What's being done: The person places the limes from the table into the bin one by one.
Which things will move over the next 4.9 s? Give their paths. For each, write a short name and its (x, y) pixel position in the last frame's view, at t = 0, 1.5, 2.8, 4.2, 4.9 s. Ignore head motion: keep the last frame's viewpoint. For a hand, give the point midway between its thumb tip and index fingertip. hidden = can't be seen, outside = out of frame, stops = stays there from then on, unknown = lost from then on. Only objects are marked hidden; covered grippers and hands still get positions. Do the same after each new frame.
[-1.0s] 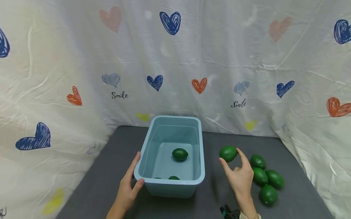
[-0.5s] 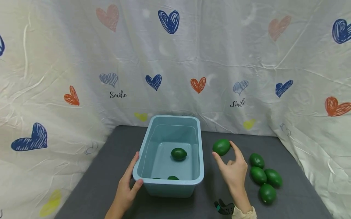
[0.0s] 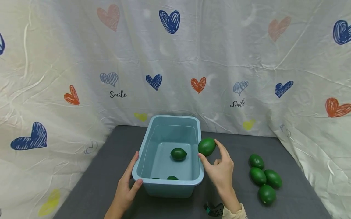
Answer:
green lime: (207, 147) (167, 152) stops
right hand: (195, 146) (182, 147) (214, 158) (253, 182) (255, 189)

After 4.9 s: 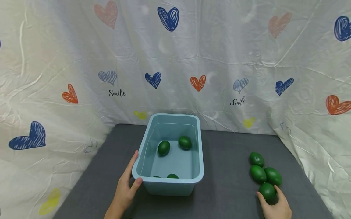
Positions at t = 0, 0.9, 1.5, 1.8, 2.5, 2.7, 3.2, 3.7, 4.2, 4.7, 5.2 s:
green lime: (268, 192) (267, 184) (255, 180) (246, 177) (221, 168) (218, 165) (214, 156) (200, 153) (191, 155) (180, 167) (180, 167)
right hand: (254, 187) (254, 179) (243, 174) (233, 171) (209, 162) (205, 160) (201, 152) (187, 150) (180, 151) (181, 151) (183, 151)

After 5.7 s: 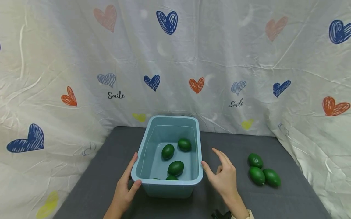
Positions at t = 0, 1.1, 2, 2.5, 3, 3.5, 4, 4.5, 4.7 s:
green lime: (257, 175) (257, 175) (257, 175) (258, 176) (259, 175) (259, 174) (258, 175) (254, 169) (253, 165)
right hand: (195, 154) (218, 164) (238, 171) (244, 173) (248, 175) (248, 175) (247, 175) (244, 169) (243, 166)

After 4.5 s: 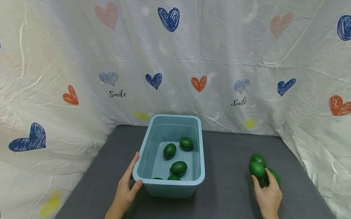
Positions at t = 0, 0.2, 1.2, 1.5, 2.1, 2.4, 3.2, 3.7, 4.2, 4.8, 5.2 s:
green lime: (257, 170) (257, 166) (236, 159) (227, 157) (211, 152) (205, 150) (196, 150) (174, 170) stops
right hand: (246, 170) (245, 166) (225, 158) (216, 157) (202, 152) (196, 150) (187, 150) (188, 149) (190, 151) (202, 156) (213, 161)

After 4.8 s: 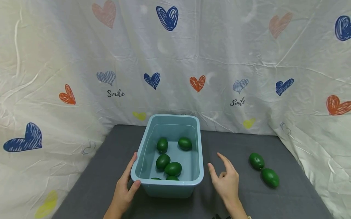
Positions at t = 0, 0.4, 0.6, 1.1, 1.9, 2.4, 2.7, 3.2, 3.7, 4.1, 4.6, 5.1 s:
green lime: (270, 178) (270, 178) (270, 178) (270, 178) (270, 178) (275, 178) (276, 177) (276, 176) (274, 176) (268, 174) (252, 173) (238, 171)
right hand: (201, 156) (211, 161) (218, 165) (230, 169) (255, 174) (264, 177) (265, 176) (265, 176) (264, 175) (257, 174) (241, 173) (227, 170)

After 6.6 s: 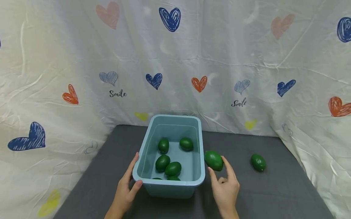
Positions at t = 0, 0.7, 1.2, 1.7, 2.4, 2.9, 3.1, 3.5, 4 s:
green lime: (214, 161) (205, 155) (196, 155) (195, 155) (183, 167) stops
right hand: (204, 160) (195, 155) (187, 155) (185, 155) (186, 155) (191, 155) (197, 155) (208, 158) (220, 162)

